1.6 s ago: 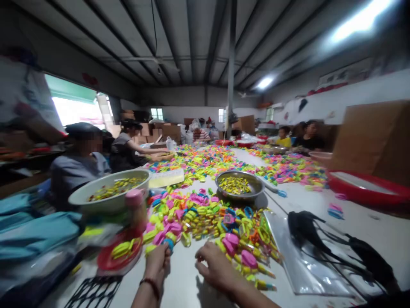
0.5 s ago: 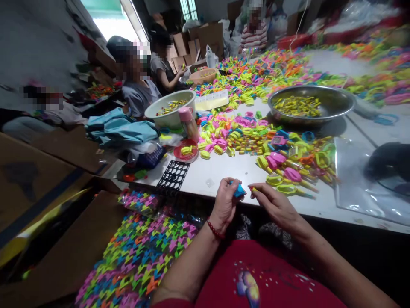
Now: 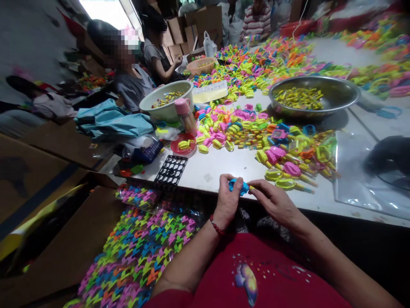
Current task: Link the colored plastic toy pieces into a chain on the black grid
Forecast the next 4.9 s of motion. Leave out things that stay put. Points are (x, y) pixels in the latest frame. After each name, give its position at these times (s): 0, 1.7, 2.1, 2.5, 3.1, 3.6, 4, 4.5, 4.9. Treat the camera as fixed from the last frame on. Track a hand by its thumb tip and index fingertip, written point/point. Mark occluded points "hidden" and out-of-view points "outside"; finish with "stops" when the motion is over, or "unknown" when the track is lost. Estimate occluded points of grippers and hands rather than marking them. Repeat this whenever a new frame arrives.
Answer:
yellow plastic toy piece: hidden (204, 154) (226, 179) (232, 178) (233, 182) (236, 184) (237, 185) (238, 184) hidden
thin yellow stick: hidden hidden (240, 167) (241, 176) (248, 183) (247, 185) (249, 186) (249, 185) hidden
left hand: (240, 179)/(235, 180) (207, 155)/(206, 158) (215, 169)/(216, 165) (234, 180)/(232, 184) (241, 188)/(238, 188) (240, 190)/(241, 189) (239, 191)/(240, 189) (236, 190)/(238, 191) (232, 162)/(230, 156)
right hand: (253, 190)/(246, 188) (242, 149)/(240, 147) (237, 171)/(236, 165) (238, 177)/(236, 179) (247, 185)/(241, 183) (248, 184)/(243, 187) (245, 189)/(246, 190) (245, 187)/(247, 191) (273, 149)/(272, 144)

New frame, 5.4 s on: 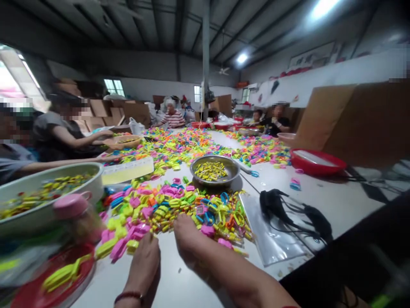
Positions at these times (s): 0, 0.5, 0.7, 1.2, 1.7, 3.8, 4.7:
yellow plastic toy piece: hidden hidden (152, 298) outside outside hidden hidden
yellow plastic toy piece: hidden hidden hidden hidden hidden (162, 300) outside
thin yellow stick: hidden (164, 231) (180, 270) outside outside hidden hidden
thin yellow stick: hidden hidden hidden hidden hidden (173, 286) outside
right hand: (177, 234)/(176, 228) (169, 238)/(168, 236) (176, 272)/(173, 266) outside outside (171, 292)/(161, 287) outside

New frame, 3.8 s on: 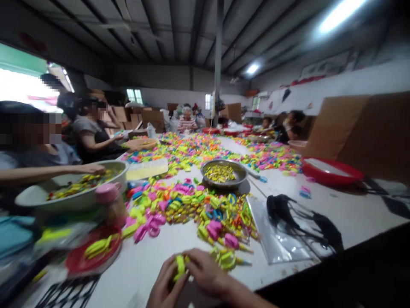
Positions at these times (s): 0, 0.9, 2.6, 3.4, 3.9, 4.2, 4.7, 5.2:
yellow plastic toy piece: (180, 267) (189, 279) hidden hidden hidden hidden hidden hidden
pink plastic toy piece: hidden hidden (144, 233) (175, 282) (176, 288) (178, 290) (176, 288) (183, 267)
thin yellow stick: (188, 258) (202, 274) hidden hidden hidden hidden hidden hidden
thin yellow stick: hidden hidden hidden (192, 260) (190, 274) (193, 275) (194, 278) (197, 264)
left hand: (189, 272)/(187, 259) (199, 287)/(196, 282) (163, 229)/(161, 230) (167, 276)/(174, 279) (165, 274)/(177, 286) (169, 274)/(177, 283) (167, 275)/(178, 285) (163, 266)/(175, 264)
right hand: (187, 262)/(179, 258) (203, 273)/(200, 283) (188, 225)/(185, 225) (192, 264)/(187, 264) (192, 276)/(188, 283) (192, 275)/(188, 281) (187, 287)/(193, 287) (195, 261)/(200, 264)

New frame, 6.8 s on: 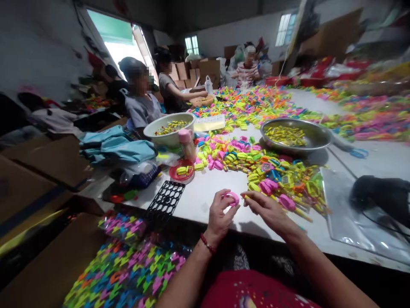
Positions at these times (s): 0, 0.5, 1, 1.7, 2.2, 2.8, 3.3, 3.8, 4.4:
pink plastic toy piece: hidden hidden hidden hidden hidden (223, 203) (230, 208) stops
thin yellow stick: (245, 197) (249, 201) (250, 204) hidden hidden hidden hidden hidden hidden
thin yellow stick: hidden hidden hidden hidden hidden (233, 204) (238, 207) (241, 211) hidden
left hand: (239, 205)/(239, 203) (242, 209)/(245, 205) (243, 209)/(246, 208) (225, 165)/(229, 164) unknown
right hand: (247, 198)/(241, 195) (250, 201)/(243, 203) (245, 207)/(251, 216) (231, 171)/(230, 171) unknown

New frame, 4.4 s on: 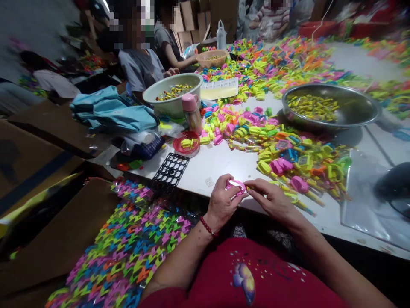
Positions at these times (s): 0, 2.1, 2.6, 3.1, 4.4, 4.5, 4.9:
black plastic grid: (172, 170) hidden hidden (222, 183) (235, 189) (240, 193) (243, 190)
pink plastic toy piece: (236, 187) hidden hidden hidden (227, 157) stops

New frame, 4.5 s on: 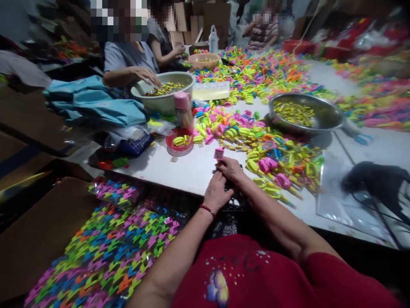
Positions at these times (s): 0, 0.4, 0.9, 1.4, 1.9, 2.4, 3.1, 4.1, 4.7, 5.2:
yellow toy piece on a stick: hidden (271, 190) (258, 181) (237, 157) (228, 156) (231, 157) (228, 157) stops
left hand: (233, 188)/(232, 174) (226, 177)/(224, 171) (221, 166)/(220, 166) (220, 168)/(220, 169) (217, 169)/(220, 166) (217, 167)/(219, 167) (217, 168)/(220, 165) (218, 168)/(221, 165) (216, 171)/(220, 168) (222, 171)/(224, 168)
right hand: (217, 165)/(216, 163) (275, 181)/(273, 182) (268, 183)/(269, 186) (231, 167)/(231, 167) (224, 166)/(223, 166) (222, 167)/(224, 168) (223, 167)/(223, 168) (222, 167)/(223, 168) (230, 166)/(227, 163) (244, 155)/(243, 157)

